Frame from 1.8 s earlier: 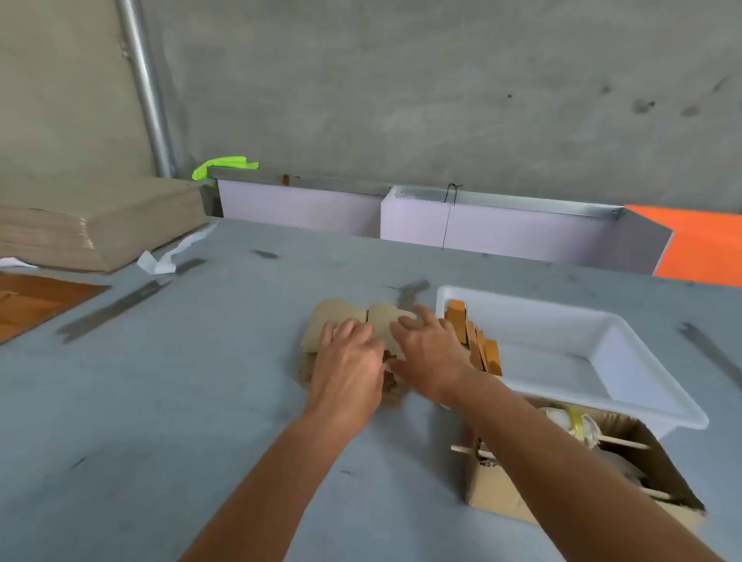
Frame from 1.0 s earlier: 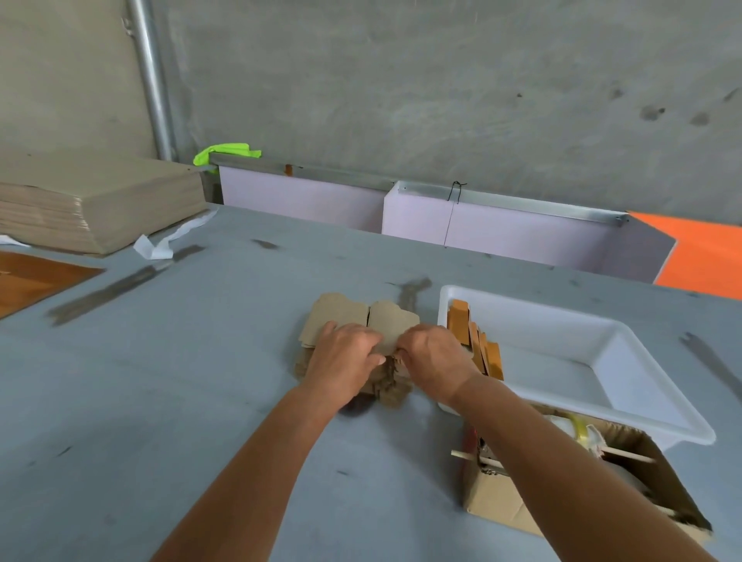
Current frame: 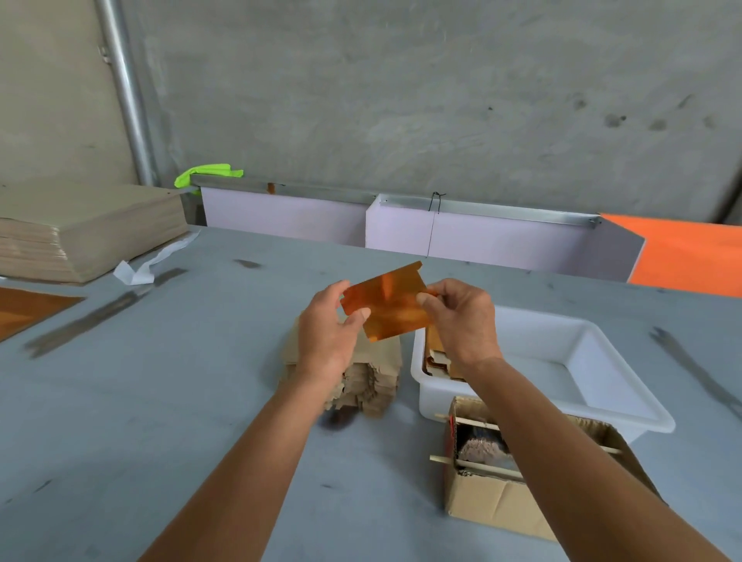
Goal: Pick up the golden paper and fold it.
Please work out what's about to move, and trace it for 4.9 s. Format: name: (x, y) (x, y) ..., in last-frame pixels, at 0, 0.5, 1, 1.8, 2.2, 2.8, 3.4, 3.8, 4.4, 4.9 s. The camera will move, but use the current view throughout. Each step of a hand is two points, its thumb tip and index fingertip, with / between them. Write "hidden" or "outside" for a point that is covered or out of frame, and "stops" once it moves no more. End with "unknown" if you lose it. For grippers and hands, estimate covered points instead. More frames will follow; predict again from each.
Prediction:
golden paper with brown cardboard backing: (388, 301) (439, 324) (478, 343) (576, 548) outside outside outside outside outside outside
left hand: (364, 305)/(344, 278) (389, 321)/(393, 309) (421, 348)/(424, 346) (508, 499)/(518, 508) outside outside outside outside outside outside
right hand: (419, 293)/(417, 300) (478, 323)/(473, 308) (512, 355)/(516, 367) (645, 546)/(705, 479) outside outside outside outside outside outside

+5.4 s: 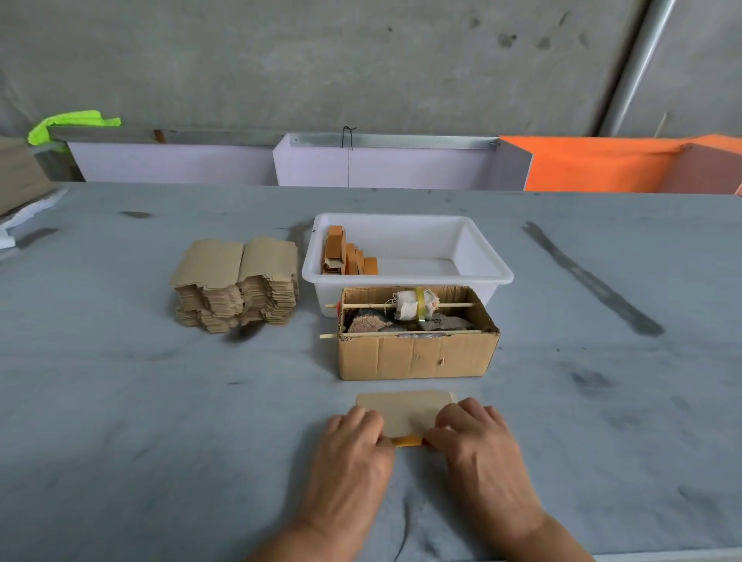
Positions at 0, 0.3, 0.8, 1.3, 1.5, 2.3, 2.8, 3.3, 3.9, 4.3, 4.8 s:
golden paper with brown cardboard backing: (406, 417) (406, 417) (405, 418) (408, 417) (407, 414) (404, 439) (400, 446) (396, 450) (406, 451) (400, 453) (395, 454)
left hand: (379, 456)/(378, 472) (394, 466)/(401, 463) (355, 464)/(368, 453) (383, 392)/(372, 383) (377, 390)/(367, 380) (380, 423)/(373, 401) (386, 412)/(382, 411) (373, 407)/(382, 412) (346, 484)/(368, 465) (377, 445)/(377, 443) (337, 445)/(357, 443)
right hand: (447, 453)/(442, 461) (443, 456)/(435, 464) (484, 467)/(459, 464) (440, 421)/(448, 433) (440, 417)/(446, 419) (434, 397)/(417, 381) (430, 402)/(416, 405) (436, 432)/(429, 435) (454, 456)/(438, 458) (450, 438)/(432, 453) (465, 449)/(441, 445)

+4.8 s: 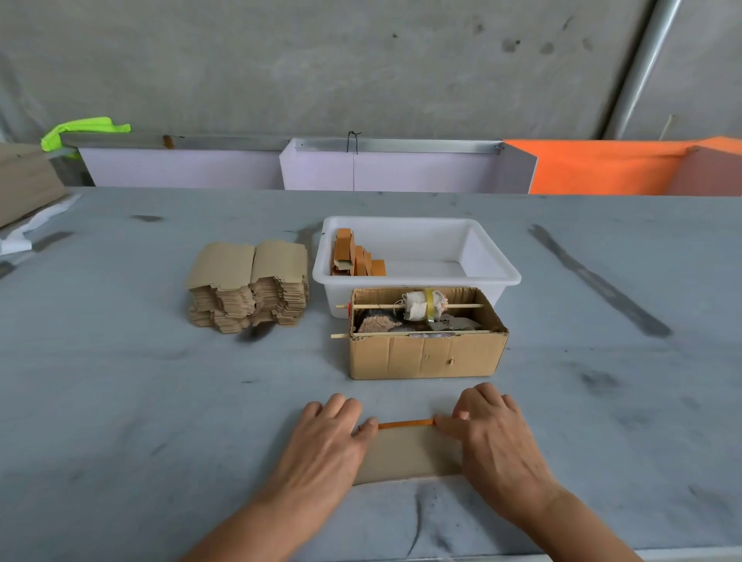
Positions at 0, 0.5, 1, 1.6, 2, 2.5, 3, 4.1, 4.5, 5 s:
golden paper with brown cardboard backing: (407, 452) (411, 449) (406, 452) (407, 463) (408, 462) (408, 452) (403, 417) (422, 386) (434, 374) (432, 371)
left hand: (350, 442)/(369, 441) (345, 452)/(365, 448) (340, 443)/(371, 437) (387, 422)/(389, 423) (367, 444)/(375, 445) (388, 410)/(397, 407) (375, 394)/(386, 388) (385, 388)/(404, 384) (387, 347)/(420, 373) (416, 373)/(414, 376)
right hand: (476, 447)/(451, 443) (465, 416)/(446, 401) (440, 409)/(432, 410) (435, 417)/(430, 420) (424, 418)/(427, 431) (429, 416)/(432, 414) (458, 453)/(447, 403) (463, 377)/(457, 393) (473, 368)/(479, 357) (472, 367)/(481, 361)

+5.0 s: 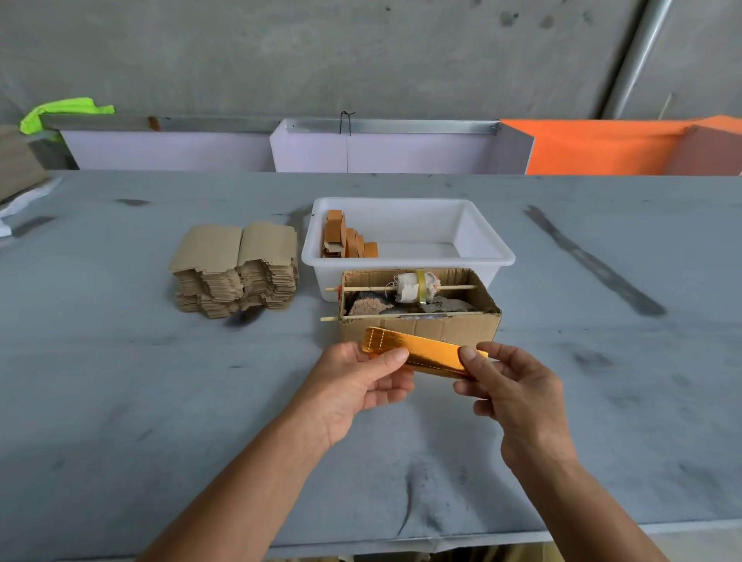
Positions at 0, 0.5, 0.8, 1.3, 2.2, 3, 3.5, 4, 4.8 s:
golden paper with brown cardboard backing: (423, 352) (424, 350) (425, 349) (427, 359) (426, 371) (414, 400) (419, 409) (425, 403) (419, 391)
left hand: (407, 355)/(404, 357) (402, 359)/(402, 348) (408, 359)/(406, 347) (409, 369)/(401, 352) (399, 380)/(380, 336) (410, 388)/(412, 383) (415, 394)/(417, 396) (424, 400)/(424, 388) (406, 389)/(414, 375)
right hand: (463, 348)/(473, 342) (462, 351)/(482, 347) (465, 356)/(464, 350) (460, 377)/(472, 380) (452, 376)/(449, 371) (439, 389)/(442, 392) (440, 380)/(447, 379) (445, 373)/(464, 363) (441, 382)/(440, 395)

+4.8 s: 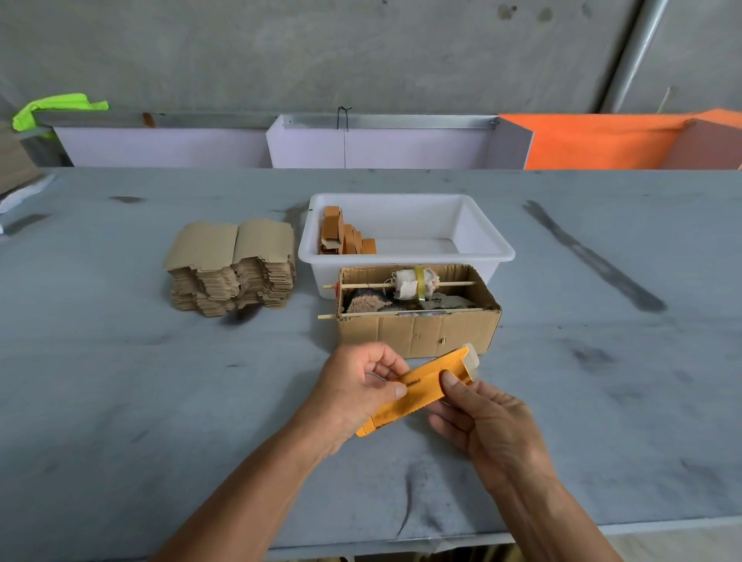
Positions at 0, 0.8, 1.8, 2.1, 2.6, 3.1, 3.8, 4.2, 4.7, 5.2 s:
golden paper with brown cardboard backing: (419, 389) (426, 378) (428, 377) (425, 383) (427, 382) (427, 385) (418, 378) (421, 377) (421, 379) (414, 389)
left hand: (404, 388)/(413, 373) (412, 402)/(398, 371) (413, 377)/(401, 366) (396, 366)/(398, 376) (404, 374)/(401, 373) (401, 374)/(405, 373) (391, 370)/(391, 374) (382, 374)/(382, 381) (363, 365)/(366, 379) (383, 379)/(391, 380)
right hand: (440, 381)/(440, 393) (451, 364)/(453, 361) (458, 364)/(454, 361) (459, 367)/(455, 367) (458, 372)/(457, 372) (456, 373)/(459, 374) (440, 383)/(445, 366) (445, 393)/(454, 377) (433, 397)/(437, 384) (439, 385)/(437, 383)

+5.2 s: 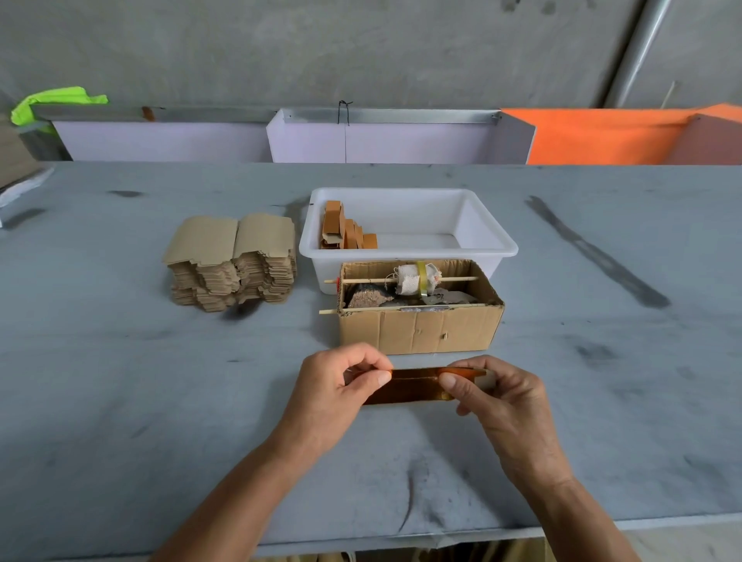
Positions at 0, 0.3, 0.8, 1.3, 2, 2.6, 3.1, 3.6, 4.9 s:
golden paper with brown cardboard backing: (416, 385) (418, 376) (431, 373) (424, 380) (419, 380) (417, 396) (417, 395) (416, 396) (410, 392)
left hand: (385, 374)/(393, 375) (382, 368)/(389, 359) (398, 369)/(406, 361) (396, 372)/(408, 360) (393, 375)/(401, 381) (409, 404)/(420, 400) (407, 410)/(416, 395) (407, 395)/(417, 392) (396, 381)/(406, 380)
right hand: (442, 381)/(440, 379) (445, 377)/(443, 363) (440, 386)/(427, 346) (445, 366)/(446, 356) (455, 361)/(457, 366) (454, 371)/(450, 353) (450, 370)/(443, 346) (450, 365)/(448, 359) (423, 380)/(431, 379)

